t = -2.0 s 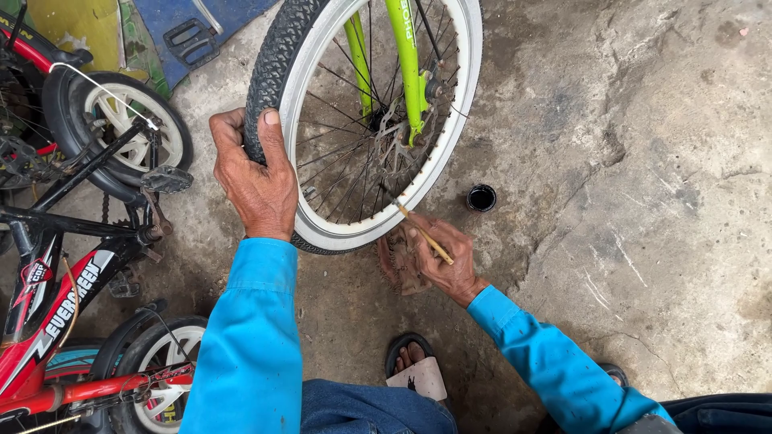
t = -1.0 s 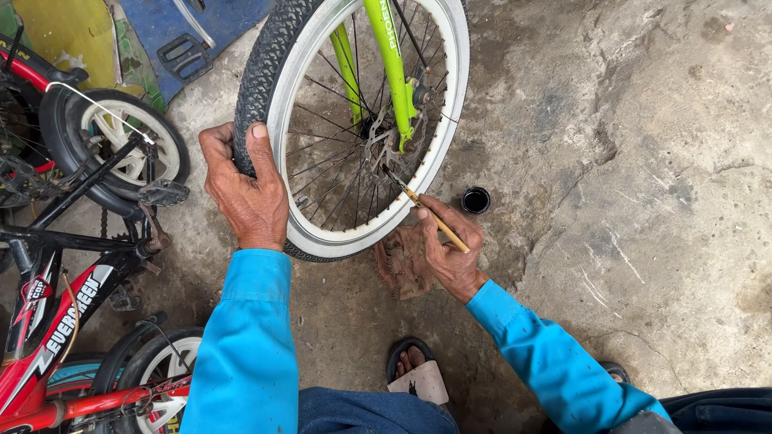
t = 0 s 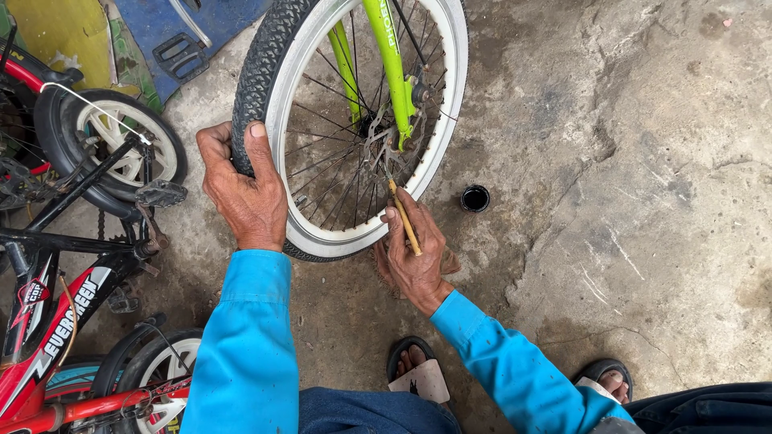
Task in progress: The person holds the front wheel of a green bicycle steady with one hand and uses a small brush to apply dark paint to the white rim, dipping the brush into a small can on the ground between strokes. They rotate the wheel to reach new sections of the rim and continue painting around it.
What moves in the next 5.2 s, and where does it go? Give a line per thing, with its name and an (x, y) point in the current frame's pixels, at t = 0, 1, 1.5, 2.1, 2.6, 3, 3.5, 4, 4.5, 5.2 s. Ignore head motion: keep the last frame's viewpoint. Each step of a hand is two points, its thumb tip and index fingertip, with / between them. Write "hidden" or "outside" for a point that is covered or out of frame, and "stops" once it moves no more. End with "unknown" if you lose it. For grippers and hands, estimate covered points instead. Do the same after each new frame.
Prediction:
small wooden-handled paintbrush: (403, 213) (395, 210) (393, 204) (424, 196) (415, 196) (400, 191) (404, 196) (381, 233) stops
green bicycle's white-rimmed front wheel: (359, 121) (357, 123) (359, 116) (382, 115) (366, 117) (348, 128) (348, 130) (350, 125) (356, 125) (352, 130)
left hand: (256, 126)/(243, 135) (256, 128)/(246, 136) (262, 119)/(250, 128) (288, 118)/(276, 127) (270, 120)/(257, 128) (249, 133)/(238, 140) stops
right hand: (390, 213)/(398, 190) (382, 214)/(393, 186) (380, 205)/(392, 180) (415, 199)/(417, 183) (404, 194)/(406, 180) (388, 184)/(386, 181) (396, 192)/(394, 182) (372, 246)/(377, 217) (366, 238)/(376, 207) (376, 247)/(382, 221)

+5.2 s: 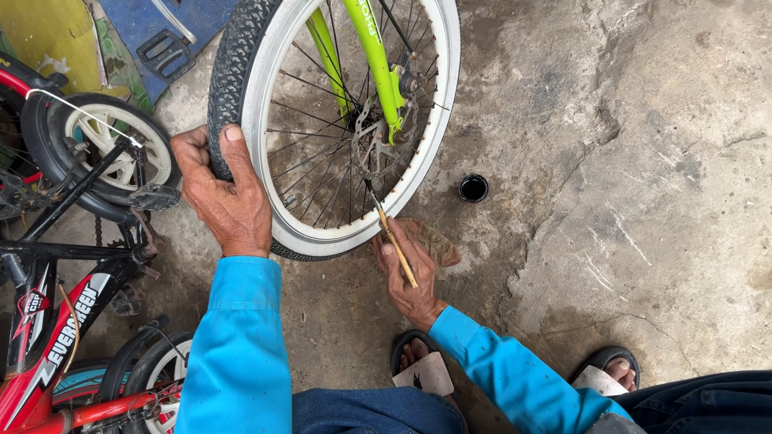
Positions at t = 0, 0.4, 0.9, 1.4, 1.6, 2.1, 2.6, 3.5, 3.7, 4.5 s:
small wooden-handled paintbrush: (390, 234) (391, 235) (520, 182) (490, 180) (489, 182) (497, 184) (514, 185) (414, 233) (398, 239) (383, 241)
right hand: (383, 246)/(387, 217) (385, 243)/(382, 222) (509, 166)/(504, 170) (471, 169)/(472, 174) (471, 169)/(472, 174) (479, 169)/(480, 174) (506, 170)/(497, 175) (411, 238)/(408, 221) (396, 244)/(390, 229) (377, 243)/(372, 232)

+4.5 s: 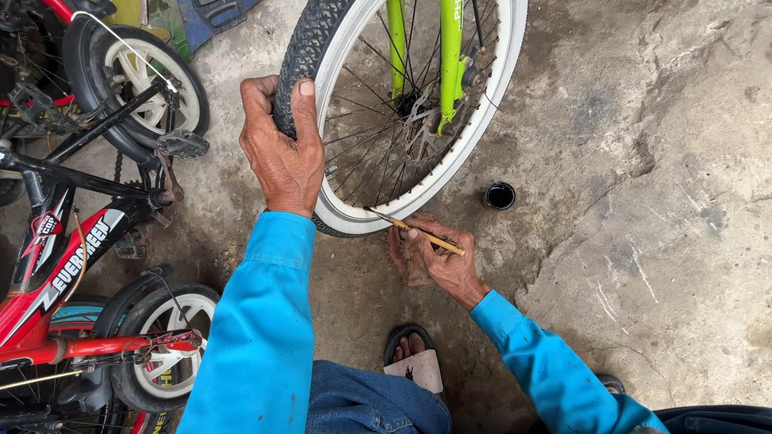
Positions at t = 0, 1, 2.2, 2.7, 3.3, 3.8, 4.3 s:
small wooden-handled paintbrush: (415, 231) (427, 216) (429, 225) (458, 221) (461, 221) (426, 232) (431, 229)
left hand: (305, 83)/(288, 89) (304, 82)/(285, 87) (304, 81)/(288, 91) (226, 139)/(208, 138) (417, 331)/(423, 298) (298, 50)/(274, 40) (317, 51)/(294, 55)
right hand: (409, 232)/(405, 221) (422, 215)/(417, 207) (425, 227)/(422, 216) (456, 221)/(451, 211) (458, 222)/(454, 211) (420, 232)/(417, 221) (425, 228)/(422, 219)

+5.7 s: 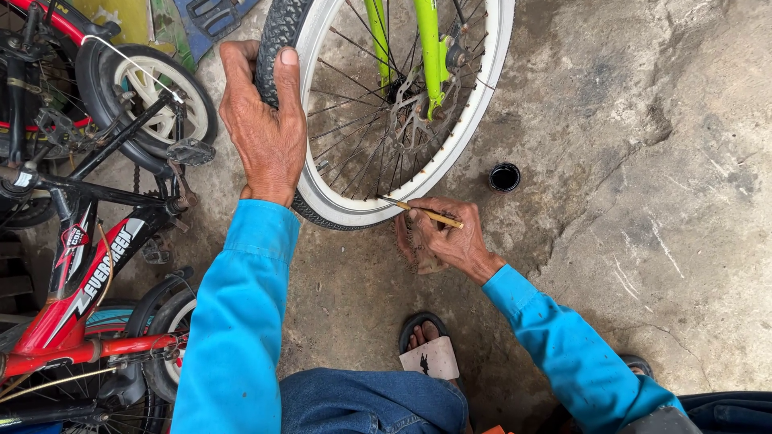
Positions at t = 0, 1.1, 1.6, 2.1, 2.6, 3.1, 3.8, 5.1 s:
small wooden-handled paintbrush: (420, 211) (417, 211) (427, 211) (427, 208) (408, 196) (406, 196) (397, 187) (392, 180)
green bicycle's white-rimmed front wheel: (391, 89) (389, 89) (388, 91) (390, 89) (393, 88) (395, 88) (402, 83) (411, 73)
left hand: (288, 56)/(271, 59) (288, 55)/(271, 55) (286, 58)/(270, 56) (288, 58)/(271, 59) (285, 56)/(269, 55) (288, 58)/(268, 52) (290, 54)/(268, 46) (295, 53)/(274, 43)
right hand: (413, 214)/(409, 205) (411, 213)/(408, 203) (416, 210)/(413, 198) (422, 209)/(422, 197) (401, 195)/(403, 182) (399, 194)/(398, 186) (385, 201)/(396, 168) (382, 189)/(393, 159)

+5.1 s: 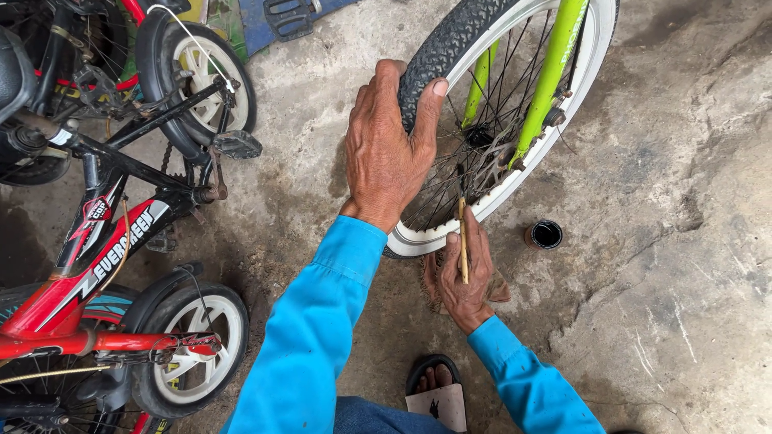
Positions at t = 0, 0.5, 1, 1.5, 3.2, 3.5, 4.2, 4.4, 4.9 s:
small wooden-handled paintbrush: (462, 224) (461, 229) (460, 236) (462, 208) (581, 262) (613, 207) (616, 216) (589, 237) (607, 232)
green bicycle's white-rimmed front wheel: (492, 124) (496, 127) (496, 125) (498, 123) (492, 123) (501, 130) (520, 145) (500, 148) (481, 137)
right hand: (451, 231)/(466, 204) (452, 239)/(463, 211) (452, 239)/(460, 213) (450, 209)/(474, 186) (593, 256)/(581, 258) (607, 201)/(600, 211) (613, 212)/(610, 213) (583, 237)/(585, 236) (602, 223)/(607, 226)

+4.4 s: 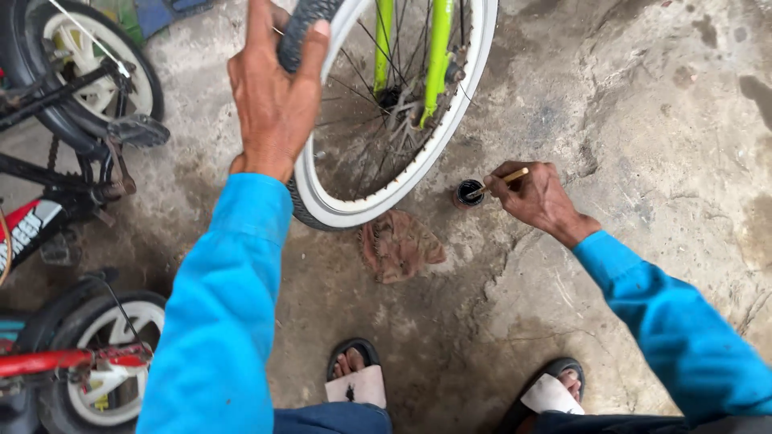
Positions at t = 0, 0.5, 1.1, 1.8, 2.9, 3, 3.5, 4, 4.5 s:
small wooden-handled paintbrush: (497, 183) (511, 176) (500, 183) (495, 183) (426, 175) (412, 164) (385, 135) (389, 127) (393, 128)
green bicycle's white-rimmed front wheel: (390, 88) (371, 78) (376, 81) (372, 84) (374, 77) (375, 77) (370, 69) (366, 50) (372, 49)
left hand: (319, 33)/(286, 11) (335, 6)/(299, 9) (335, 7)/(305, 13) (338, 8)/(310, 17) (344, 2)/(312, 10) (344, 4)/(313, 9) outside outside outside
right hand: (492, 183)/(495, 183) (506, 168)/(512, 171) (486, 173)/(492, 175) (481, 174)/(489, 174) (435, 183)/(434, 175) (417, 175)/(416, 166) (388, 147)/(374, 125) (390, 140)/(378, 119) (385, 129)/(379, 116)

